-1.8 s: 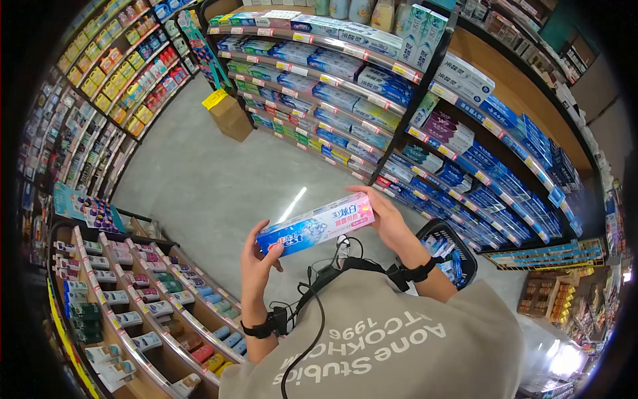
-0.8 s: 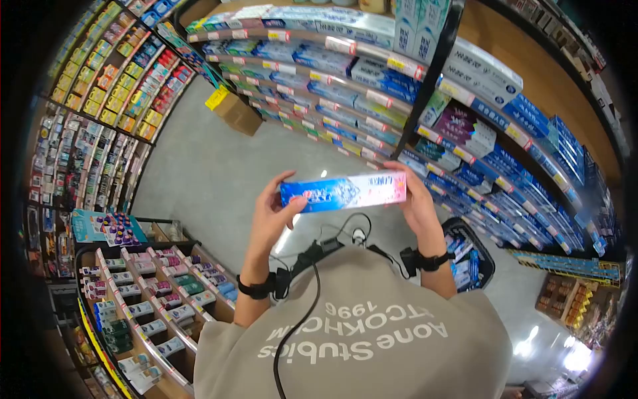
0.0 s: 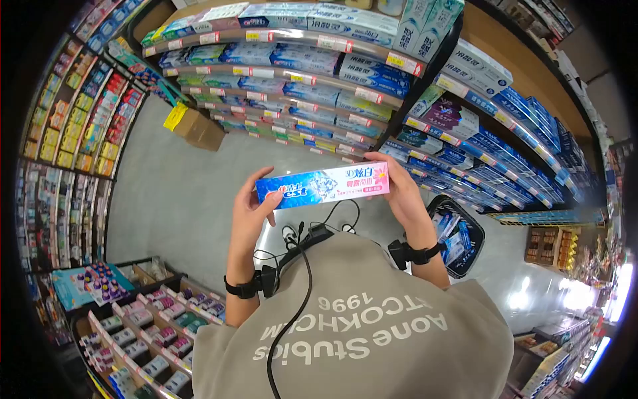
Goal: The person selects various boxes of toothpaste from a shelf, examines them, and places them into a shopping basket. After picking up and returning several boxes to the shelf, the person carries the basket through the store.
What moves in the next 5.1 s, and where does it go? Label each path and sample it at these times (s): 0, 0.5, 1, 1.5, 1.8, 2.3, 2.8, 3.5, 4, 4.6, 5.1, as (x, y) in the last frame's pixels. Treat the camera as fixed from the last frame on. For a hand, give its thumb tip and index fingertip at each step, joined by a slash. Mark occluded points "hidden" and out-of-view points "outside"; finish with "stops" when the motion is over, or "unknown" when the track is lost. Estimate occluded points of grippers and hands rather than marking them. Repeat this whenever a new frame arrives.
blue and pink toothpaste box: (323, 186) (271, 181) (271, 176) (323, 185) (350, 193) (371, 198) (346, 188) (307, 174) (307, 174) (281, 163) (244, 174)
left hand: (280, 190)/(272, 169) (223, 187)/(223, 167) (221, 176)/(224, 155) (276, 179)/(277, 156) (310, 182)/(311, 157) (336, 184)/(337, 159) (308, 180)/(308, 155) (261, 179)/(256, 158) (262, 172)/(258, 151) (236, 163)/(230, 142) (199, 173)/(198, 155)
right hand: (390, 160)/(369, 156) (331, 154)/(311, 151) (332, 161)/(312, 155) (395, 181)/(375, 171) (425, 198)/(404, 185) (444, 211)/(426, 196) (421, 190)/(399, 178) (377, 151)/(353, 148) (376, 153)/(354, 148) (323, 164)/(325, 141) (265, 187)/(283, 155)

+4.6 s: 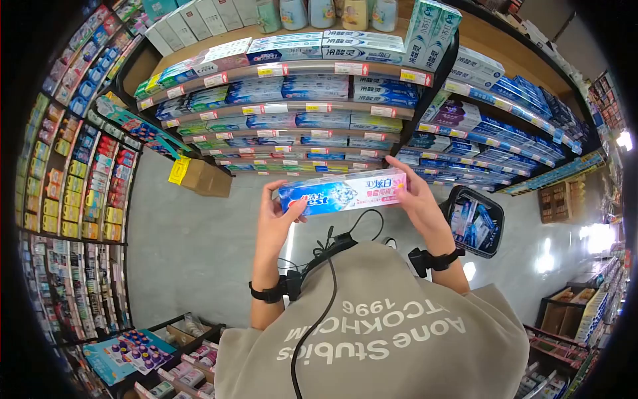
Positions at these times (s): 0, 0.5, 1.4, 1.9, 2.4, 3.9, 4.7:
blue and pink toothpaste box: (343, 193) (303, 213) (306, 180) (317, 110) (317, 91) stops
left hand: (305, 201)/(287, 182) (264, 220)/(253, 202) (271, 179)/(265, 157) (287, 117)/(279, 105) (292, 86)/(287, 80) (254, 150)/(254, 145) (307, 218)/(304, 220)
right hand: (396, 185)/(386, 164) (348, 218)/(350, 185) (341, 195)/(346, 171) (345, 112)/(355, 99) (341, 87)/(350, 80) (382, 160)/(383, 156) (428, 255)/(428, 257)

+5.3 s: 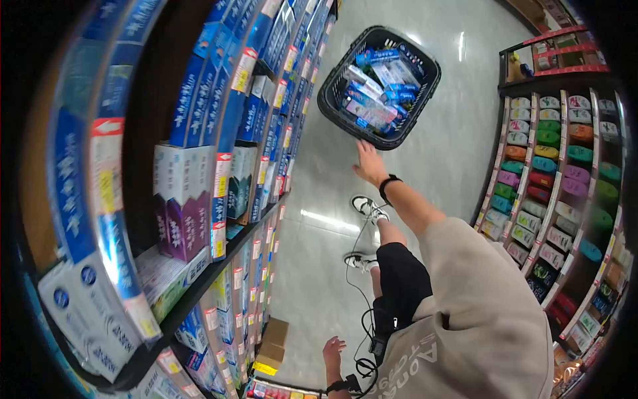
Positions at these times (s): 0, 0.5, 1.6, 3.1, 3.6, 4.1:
black wheeled shopping basket: (380, 88) (378, 88) (370, 150) (373, 157) (386, 161) (406, 184)
left hand: (338, 342)/(338, 337) (309, 332)/(308, 328) (338, 352)/(338, 348) (309, 339)/(308, 333) (308, 328)/(306, 322) (300, 325)/(299, 318)
right hand: (354, 166)/(358, 143) (349, 140)/(355, 125) (378, 202)/(375, 192) (495, 64)/(502, 70) (533, 126)/(538, 136) (530, 236)/(532, 236)

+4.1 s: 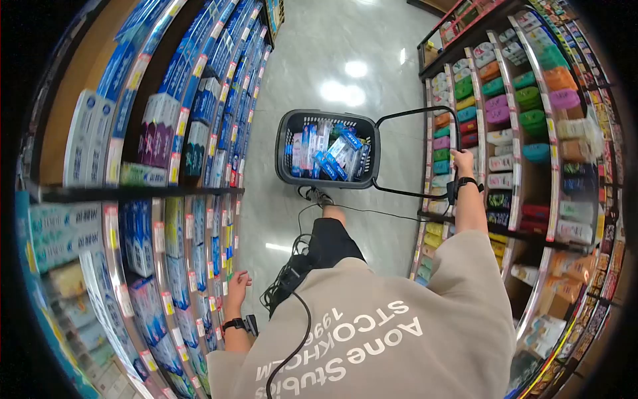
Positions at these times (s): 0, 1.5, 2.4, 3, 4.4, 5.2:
black wheeled shopping basket: (328, 149) (334, 297) (311, 323) (314, 279) (307, 271) (307, 271)
navy blue toothpaste box: hidden hidden (294, 282) (294, 282) (300, 291) outside
left hand: (246, 275)/(246, 272) (292, 398)/(291, 395) outside/(290, 397) outside outside/(285, 397) outside
right hand: (451, 150)/(456, 152) (346, 347)/(344, 335) (295, 338)/(297, 328) (325, 292)/(326, 283) (306, 297)/(316, 288) outside

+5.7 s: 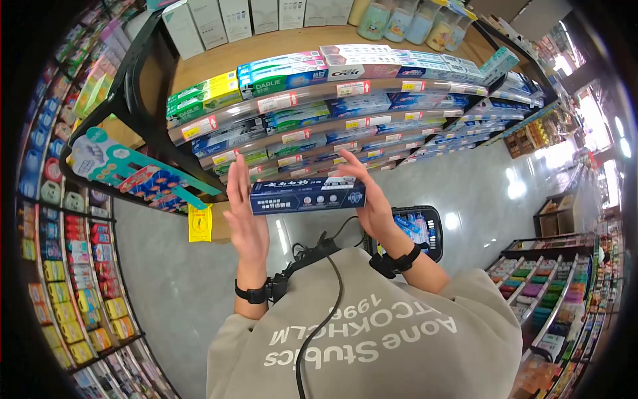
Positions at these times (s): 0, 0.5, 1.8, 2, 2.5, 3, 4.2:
navy blue toothpaste box: (307, 196) (322, 191) (442, 179) (435, 176) (439, 170) (435, 167) (388, 170)
left hand: (223, 211)/(236, 163) (258, 181)/(271, 146) (443, 188)/(429, 161) (437, 183)/(426, 162) (440, 168)/(429, 159) (435, 166)/(425, 155) (386, 173)/(351, 131)
right hand: (372, 181)/(339, 179) (396, 184)/(375, 142) (463, 150)/(459, 164) (458, 141)/(450, 154) (464, 142)/(450, 143) (459, 143)/(450, 151) (416, 174)/(408, 162)

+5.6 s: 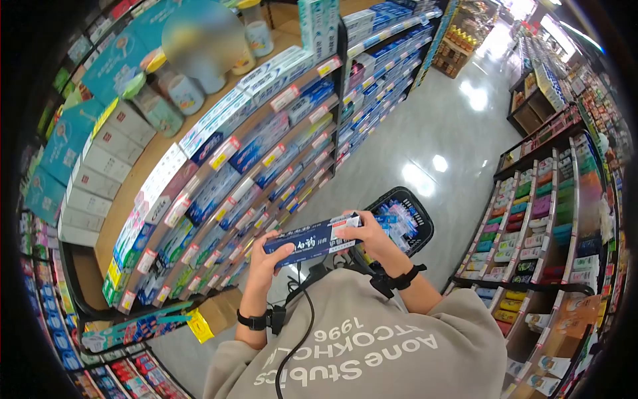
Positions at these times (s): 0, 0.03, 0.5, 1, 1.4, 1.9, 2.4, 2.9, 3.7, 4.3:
navy blue toothpaste box: (313, 239) (316, 237) (348, 245) (376, 300) (438, 295) (521, 251) (545, 204) (538, 153) (510, 90) (500, 69)
left hand: (290, 245)/(282, 235) (293, 243)/(284, 233) (324, 252)/(313, 241) (348, 305)/(347, 294) (425, 298)/(416, 291) (516, 252)/(503, 242) (525, 198)/(520, 193) (522, 137)/(518, 138) (503, 87)/(497, 84) (491, 67)/(485, 66)
right hand: (338, 232)/(336, 226) (341, 230)/(339, 225) (377, 238)/(370, 232) (394, 301)/(393, 299) (463, 291)/(454, 285) (535, 250)/(529, 248) (553, 211)/(549, 204) (548, 154)/(543, 150) (517, 89)/(511, 90) (511, 67)/(503, 65)

